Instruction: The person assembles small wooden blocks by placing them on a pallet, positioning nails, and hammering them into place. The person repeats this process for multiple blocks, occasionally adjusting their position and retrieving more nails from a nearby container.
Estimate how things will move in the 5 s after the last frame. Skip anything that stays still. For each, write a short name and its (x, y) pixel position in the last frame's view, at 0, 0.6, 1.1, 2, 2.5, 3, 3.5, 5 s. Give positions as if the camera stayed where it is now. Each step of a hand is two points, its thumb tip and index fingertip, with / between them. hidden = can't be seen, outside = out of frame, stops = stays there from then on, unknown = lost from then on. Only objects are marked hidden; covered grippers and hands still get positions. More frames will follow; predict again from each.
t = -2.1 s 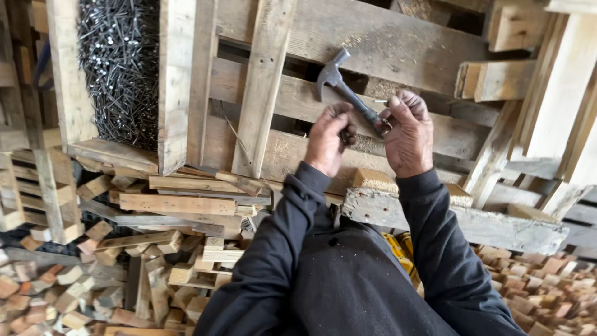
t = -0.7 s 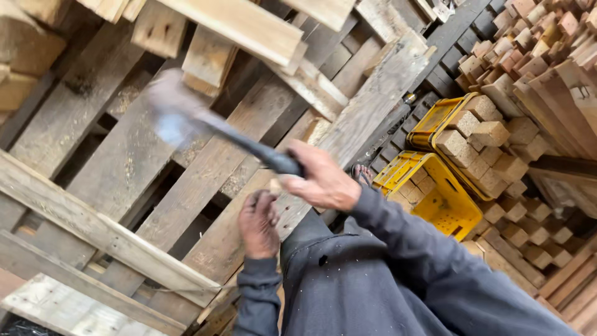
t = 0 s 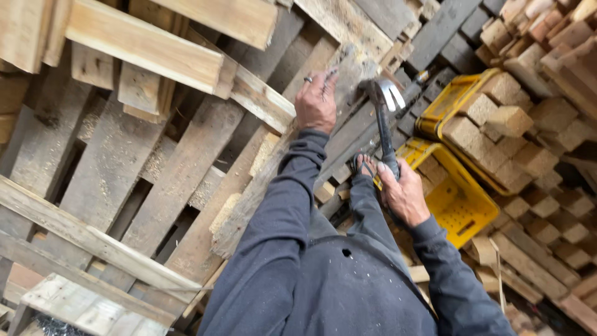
claw hammer with black grip: (384, 129) (437, 115) (484, 117) (408, 92) (389, 114) (375, 95) (320, 84) (268, 95)
weathered grey plank with nail holes: (278, 163) (278, 163) (278, 163) (278, 163) (278, 163) (278, 163) (293, 152) (295, 152)
left hand: (337, 77)/(332, 72) (333, 73)/(335, 60) (299, 57)/(304, 55) (299, 62)/(291, 48) (302, 61)/(305, 56) (279, 48)/(290, 45) (255, 184)/(242, 175) (256, 231)/(217, 212)
right hand: (380, 166)/(383, 171) (419, 163)/(413, 158) (451, 156)/(431, 146) (409, 130)/(407, 145) (387, 140)/(392, 152) (377, 134)/(388, 142) (330, 101)/(332, 89) (277, 183)/(311, 147)

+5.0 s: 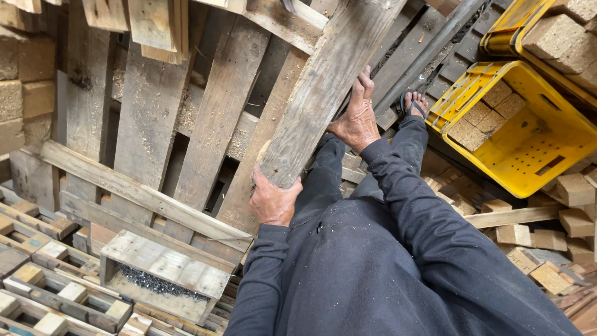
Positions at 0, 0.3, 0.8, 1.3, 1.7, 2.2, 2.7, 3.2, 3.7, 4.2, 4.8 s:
weathered grey plank with nail holes: (331, 79) (333, 69) (338, 73) (325, 78) (311, 104) (317, 98) (321, 98) (324, 77) (331, 61) (329, 66) (335, 56)
tan chipboard block: (264, 151) hidden hidden hidden hidden (261, 150) (254, 194) (237, 212) stops
left hand: (298, 178)/(254, 162) (291, 182)/(249, 162) (293, 146)/(269, 128) (334, 117)/(282, 87) (244, 130)/(233, 112) (303, 182)/(250, 147) (273, 209)/(240, 193) (310, 145)/(269, 121) (329, 119)/(278, 89) (326, 119)/(279, 90) (328, 116)/(277, 85)
right hand: (315, 123)/(350, 71) (319, 132)/(356, 87) (339, 128)/(340, 119) (358, 4)/outside (335, 138)/(332, 137) (325, 120)/(325, 126) (333, 115)/(332, 123) (323, 134)/(322, 127) (317, 120)/(339, 75) (308, 126)/(339, 75) (322, 125)/(340, 77)

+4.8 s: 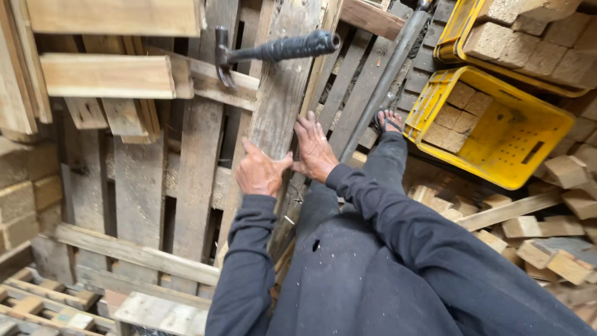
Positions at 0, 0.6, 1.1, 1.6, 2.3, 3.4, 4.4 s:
claw hammer with black grip: (271, 51) (268, 23) (288, 72) (338, 120) (341, 119) (342, 123) (362, 101)
weathered grey plank with nail holes: (280, 107) (269, 113) stops
handful of steel nails: hidden (276, 175) (293, 171) (296, 147) (257, 123) hidden hidden
left hand: (292, 155)/(242, 139) (260, 168)/(260, 159) (276, 162)/(278, 156) (294, 143)/(293, 126) (265, 114)/(267, 114) (282, 118)/(277, 110) (241, 110)/(239, 106)
right hand: (291, 162)/(294, 120) (300, 16)/(300, 10) (332, 111)/(331, 93) (350, 162)/(353, 159) (352, 161)/(356, 162) (352, 167)/(359, 168) (366, 139)/(377, 150)

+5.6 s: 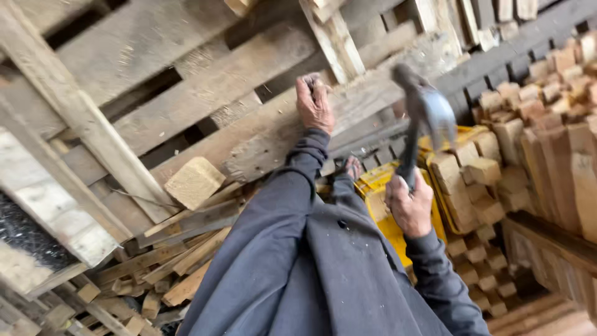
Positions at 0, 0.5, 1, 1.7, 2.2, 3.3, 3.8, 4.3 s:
claw hammer with black grip: (412, 145) (366, 144) (366, 147) (366, 145) (374, 147) (381, 141) (330, 70) (335, 33)
handful of steel nails: hidden (312, 122) (312, 105) hidden hidden hidden hidden hidden
left hand: (312, 79)/(313, 76) (303, 102)/(312, 101) (320, 100)/(319, 107) (337, 104)/(334, 98) (301, 92)/(298, 115) (303, 90)/(301, 111) (240, 117)/(234, 115) (218, 198)/(168, 172)
right hand: (398, 180)/(397, 185) (363, 179)/(362, 188) (361, 183)/(360, 185) (364, 183)/(370, 187) (383, 177)/(383, 173) (385, 175)/(382, 169) (344, 105)/(357, 102) (312, 130)/(323, 130)

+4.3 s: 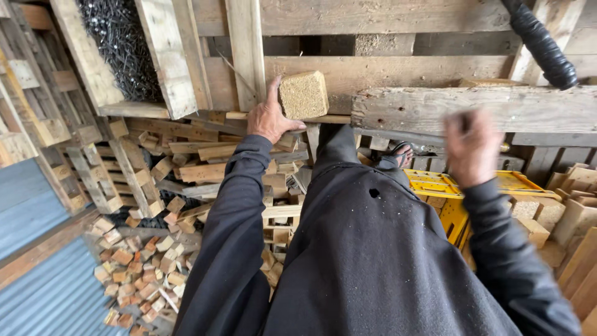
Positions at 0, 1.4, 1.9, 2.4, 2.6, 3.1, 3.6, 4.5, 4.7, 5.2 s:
claw hammer with black grip: (532, 33) (532, 33) (532, 33) (532, 33) (532, 33) (532, 33) (532, 33) outside (511, 3) (491, 26)
weathered grey plank with nail holes: (485, 107) (475, 95) (474, 95) (481, 103) (477, 107) (482, 109) (484, 96) (507, 104) stops
tan chipboard block: (303, 95) hidden hidden (371, 80) (373, 84) (373, 84) (370, 72) (382, 81) stops
handful of steel nails: hidden hidden hidden hidden hidden hidden hidden (368, 88) (366, 91) (362, 102)
left hand: (305, 126)/(276, 74) (350, 98)/(344, 91) (349, 98)/(338, 89) (353, 109)/(348, 102) (356, 114)/(352, 109) (354, 115)/(350, 109) (354, 95)/(347, 87) (354, 75)/(364, 70) (357, 73)/(362, 71) (357, 86)/(360, 90)
right hand: (449, 117)/(459, 124) (376, 115)/(383, 96) (373, 109)/(380, 83) (372, 124)/(375, 86) (373, 126)/(377, 92) (373, 128)/(378, 94) (375, 119)/(393, 100) (521, 39)/(555, 1) (517, 45)/(543, 30) (513, 73)/(535, 59)

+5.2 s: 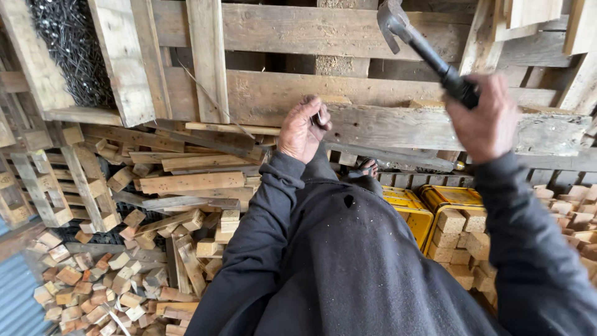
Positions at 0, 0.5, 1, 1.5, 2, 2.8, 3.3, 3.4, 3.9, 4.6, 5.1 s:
claw hammer with black grip: (431, 58) (395, 150) (440, 164) (526, 207) (583, 171) (545, 207) (387, 142) (381, 142) (380, 148) (391, 148) (433, 152)
handful of steel nails: (319, 119) (326, 111) hidden hidden hidden hidden hidden hidden (315, 147) hidden hidden
left hand: (315, 104)/(317, 108) (343, 105)/(340, 99) (353, 108)/(348, 106) (331, 89)/(332, 77) (303, 61)/(305, 65) (296, 58)/(294, 48) (286, 70)/(287, 71) (288, 80)/(291, 81) (308, 133)/(311, 135) (335, 108)/(336, 102) (311, 95)/(316, 93)
right hand: (450, 101)/(468, 90) (386, 195)/(398, 192) (406, 210)/(406, 196) (452, 242)/(443, 201) (520, 201)/(497, 195) (479, 193)/(473, 177) (386, 180)/(396, 178) (380, 178)/(390, 178) (377, 184)/(385, 178) (389, 189)/(389, 188) (411, 208)/(403, 198)

